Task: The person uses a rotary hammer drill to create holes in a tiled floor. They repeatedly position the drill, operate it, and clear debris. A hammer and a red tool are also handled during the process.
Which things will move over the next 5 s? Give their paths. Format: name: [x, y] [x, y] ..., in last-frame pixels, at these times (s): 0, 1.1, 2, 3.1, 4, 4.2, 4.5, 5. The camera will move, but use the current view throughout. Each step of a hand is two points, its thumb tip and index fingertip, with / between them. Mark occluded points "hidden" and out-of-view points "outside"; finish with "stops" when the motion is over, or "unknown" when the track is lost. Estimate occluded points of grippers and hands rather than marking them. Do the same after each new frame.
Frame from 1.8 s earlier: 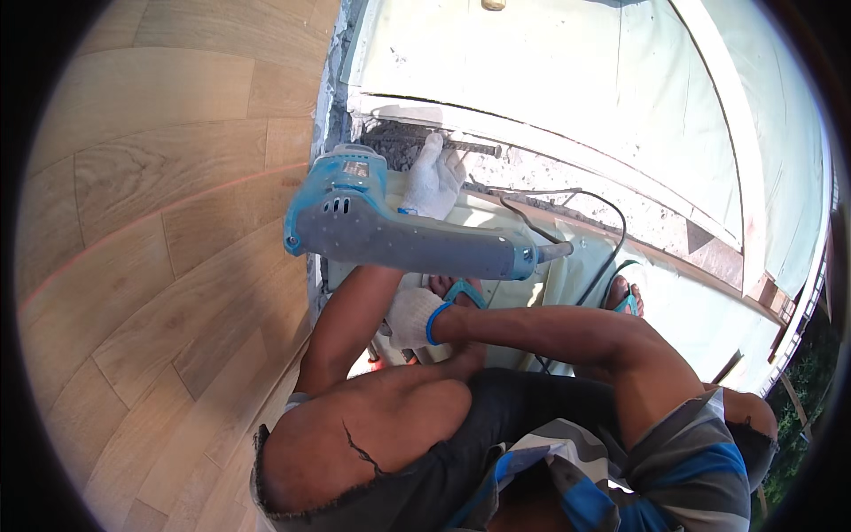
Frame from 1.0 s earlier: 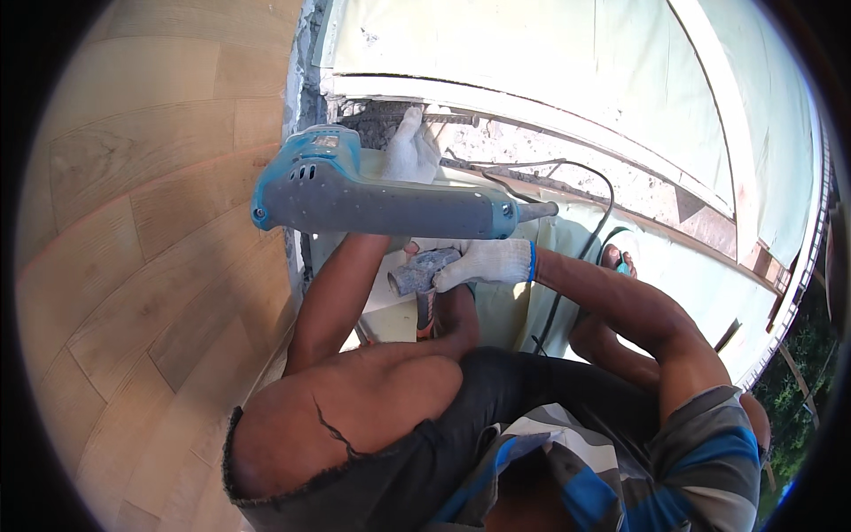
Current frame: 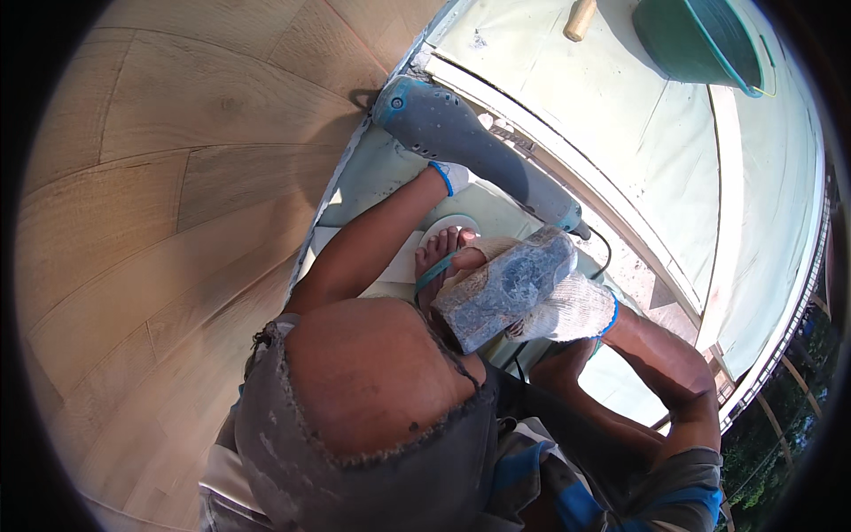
small sledgehammer with orange and black handle: [512, 299] [635, 217] [628, 237] [606, 216] [628, 208] [586, 159] [631, 212] [631, 205]
dark steel rod chisel: [512, 134] [481, 132] [484, 138] [481, 141] [488, 142] stops
left hand: [479, 113]/[496, 116] [475, 125]/[488, 121] [481, 136]/[491, 131] stops
right hand: [493, 325]/[468, 273] [639, 240]/[633, 259] [658, 253]/[656, 242] [601, 229]/[603, 250] [640, 205]/[639, 184] [614, 192]/[613, 169] [630, 202]/[627, 181] [606, 205]/[603, 181]

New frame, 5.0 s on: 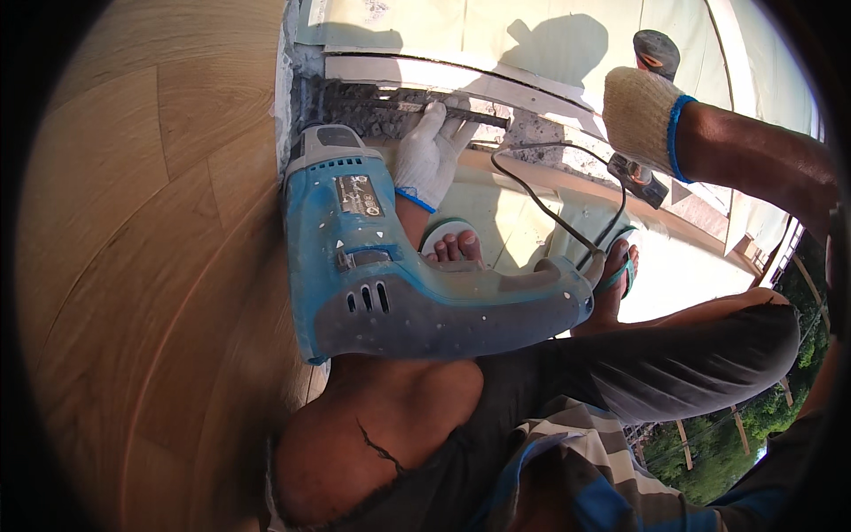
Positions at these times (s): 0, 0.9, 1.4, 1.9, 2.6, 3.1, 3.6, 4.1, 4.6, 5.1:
small sledgehammer with orange and black handle: [640, 162] [614, 150] [576, 25] [564, 23] [561, 20] [561, 18] [561, 19] [583, 32] [579, 39] [576, 47]
dark steel rod chisel: [441, 110] [432, 113] [430, 118] [386, 113] [386, 109] [418, 107] [418, 112] [409, 113] [397, 128] [399, 118]
left hand: [437, 106]/[449, 95] [420, 109]/[430, 101] [416, 106]/[419, 103] [410, 109]/[412, 107] [402, 112]/[406, 99] [411, 107]/[417, 91] [412, 113]/[420, 97] [422, 114]/[422, 102] [420, 126]/[420, 122] [423, 119]/[427, 114]
right hand: [609, 166]/[599, 136] [647, 143]/[642, 115] [603, 43]/[597, 9] [591, 37]/[592, 8] [589, 36]/[588, 7] [592, 33]/outside [589, 31]/[568, 5] [608, 45]/[601, 21] [609, 49]/[604, 23] [612, 58]/[602, 27]

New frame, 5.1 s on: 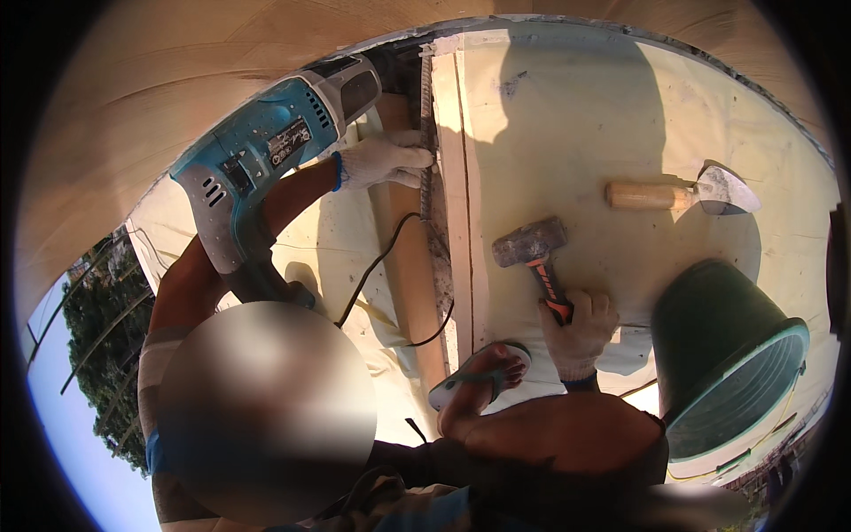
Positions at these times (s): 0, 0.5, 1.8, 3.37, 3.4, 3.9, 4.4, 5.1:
small sledgehammer with orange and black handle: [544, 273] [554, 283] [523, 248] [481, 248] [479, 259] [471, 305] [483, 252] [477, 317]
left hand: [429, 154]/[439, 155] [430, 154]/[446, 150] [438, 126]/[462, 126] [427, 124]/[451, 124] [425, 124]/[450, 124] [429, 117]/[453, 119] stops
right hand: [545, 307]/[570, 294] [554, 311]/[575, 299] [523, 268]/[539, 245] [506, 243]/[506, 237] [503, 248]/[504, 242] [488, 279]/[490, 272] [493, 253]/[498, 242] [494, 296]/[488, 290]

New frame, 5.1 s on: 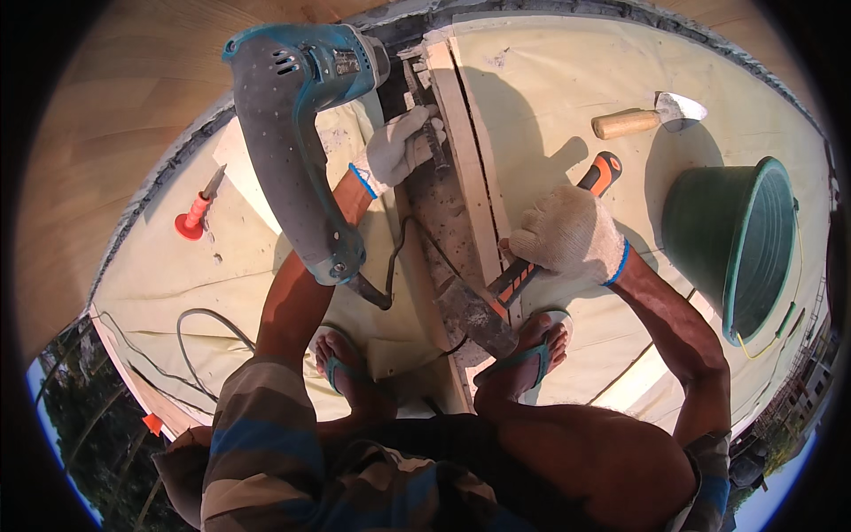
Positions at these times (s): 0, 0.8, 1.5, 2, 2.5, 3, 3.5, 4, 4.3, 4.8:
small sledgehammer with orange and black handle: [516, 277] [518, 243] [509, 228] [477, 179] [496, 197] [493, 192] [496, 161] [507, 175] [525, 176] [527, 193]
dark steel rod chisel: [425, 117] [418, 129] [417, 133] [416, 118] [412, 123] [411, 112] [419, 99] [393, 93] [417, 109] [426, 127]
left hand: [418, 108]/[435, 113] [414, 129]/[428, 127] [406, 114]/[420, 114] [399, 100]/[420, 102] [397, 103]/[413, 103] [391, 88]/[409, 86] [397, 75]/[416, 77] [384, 75]/[405, 76] [402, 97]/[424, 93] [414, 116]/[434, 109]
right hand: [527, 250]/[520, 243] [537, 240]/[532, 224] [533, 224]/[534, 210] [504, 182]/[503, 173] [508, 202]/[516, 184] [505, 194]/[514, 178] [491, 164]/[493, 140] [506, 199]/[514, 182] [521, 199]/[526, 178] [525, 215]/[528, 190]

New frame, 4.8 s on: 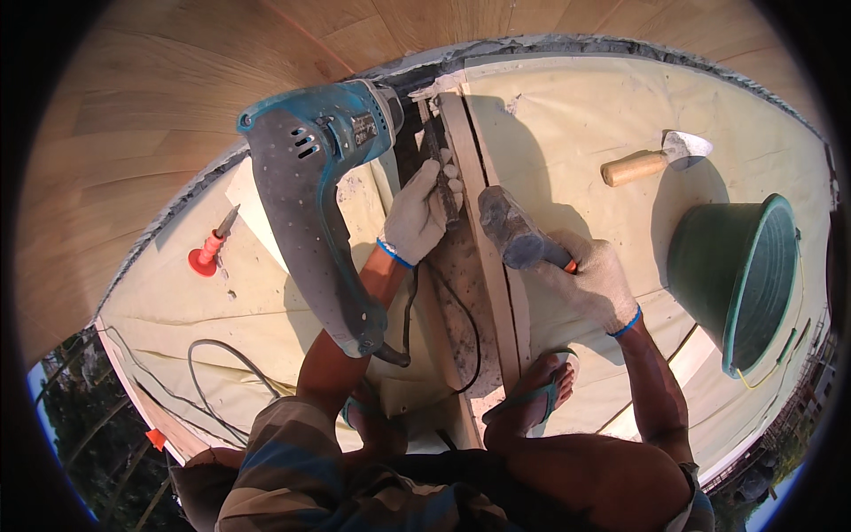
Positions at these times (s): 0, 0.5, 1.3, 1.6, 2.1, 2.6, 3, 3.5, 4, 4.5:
small sledgehammer with orange and black handle: [539, 245] [543, 253] [559, 247] [563, 235] [578, 240] [577, 244] [570, 249] [528, 260] [502, 273] [505, 311]
dark steel rod chisel: [440, 173] [444, 173] [445, 120] [452, 74] [492, 131] [442, 189] [435, 175] stops
left hand: [428, 162]/[448, 154] [421, 162]/[453, 150] [414, 109]/[435, 100] [429, 73]/[441, 69] [474, 119]/[493, 116] [432, 175]/[453, 169] [427, 169]/[446, 163] [422, 162]/[442, 154] [428, 166]/[445, 159] [426, 160]/[446, 152]
right hand: [537, 267]/[540, 241] [537, 271]/[542, 246] [549, 269]/[551, 251] [545, 255]/[551, 246] [560, 258]/[563, 253] [560, 264]/[562, 257] [555, 265]/[559, 258] [529, 270]/[538, 249] [518, 264]/[522, 251] [513, 283]/[514, 270]

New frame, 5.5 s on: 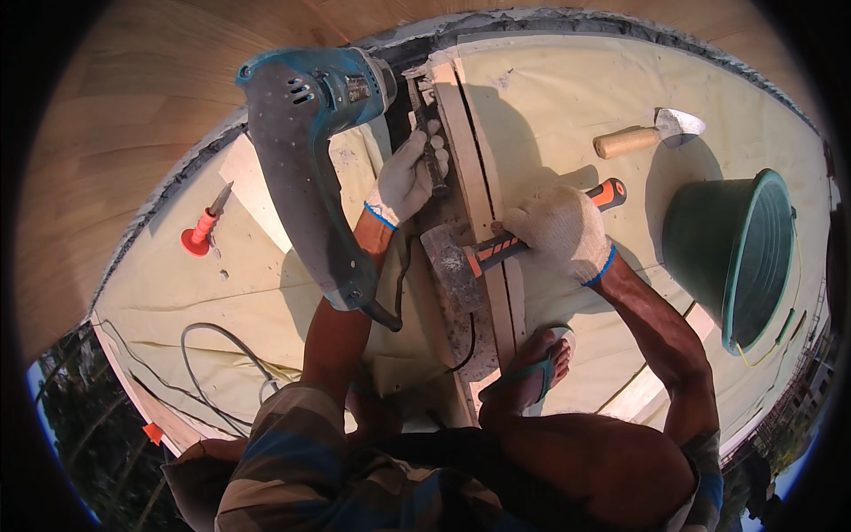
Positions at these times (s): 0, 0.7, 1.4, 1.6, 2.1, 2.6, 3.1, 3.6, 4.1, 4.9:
small sledgehammer with orange and black handle: [496, 249] [494, 217] [523, 338] [498, 215] [500, 208] [501, 238] [508, 258] [515, 313] [521, 298] [544, 241]
left hand: [413, 132]/[436, 126] [415, 131]/[435, 125] [414, 128]/[435, 122] [425, 130]/[444, 126] [430, 129]/[451, 127] [412, 129]/[433, 124] [413, 120]/[436, 117] [412, 120]/[437, 116] [408, 120]/[434, 116] [407, 138]/[426, 133]
right hand: [517, 235]/[516, 228] [520, 221]/[518, 209] [520, 288]/[528, 276] [524, 214]/[526, 205] [523, 218]/[522, 203] [523, 232]/[525, 220] [526, 250]/[520, 229] [525, 283]/[521, 269] [518, 262]/[514, 244] [553, 247]/[564, 236]

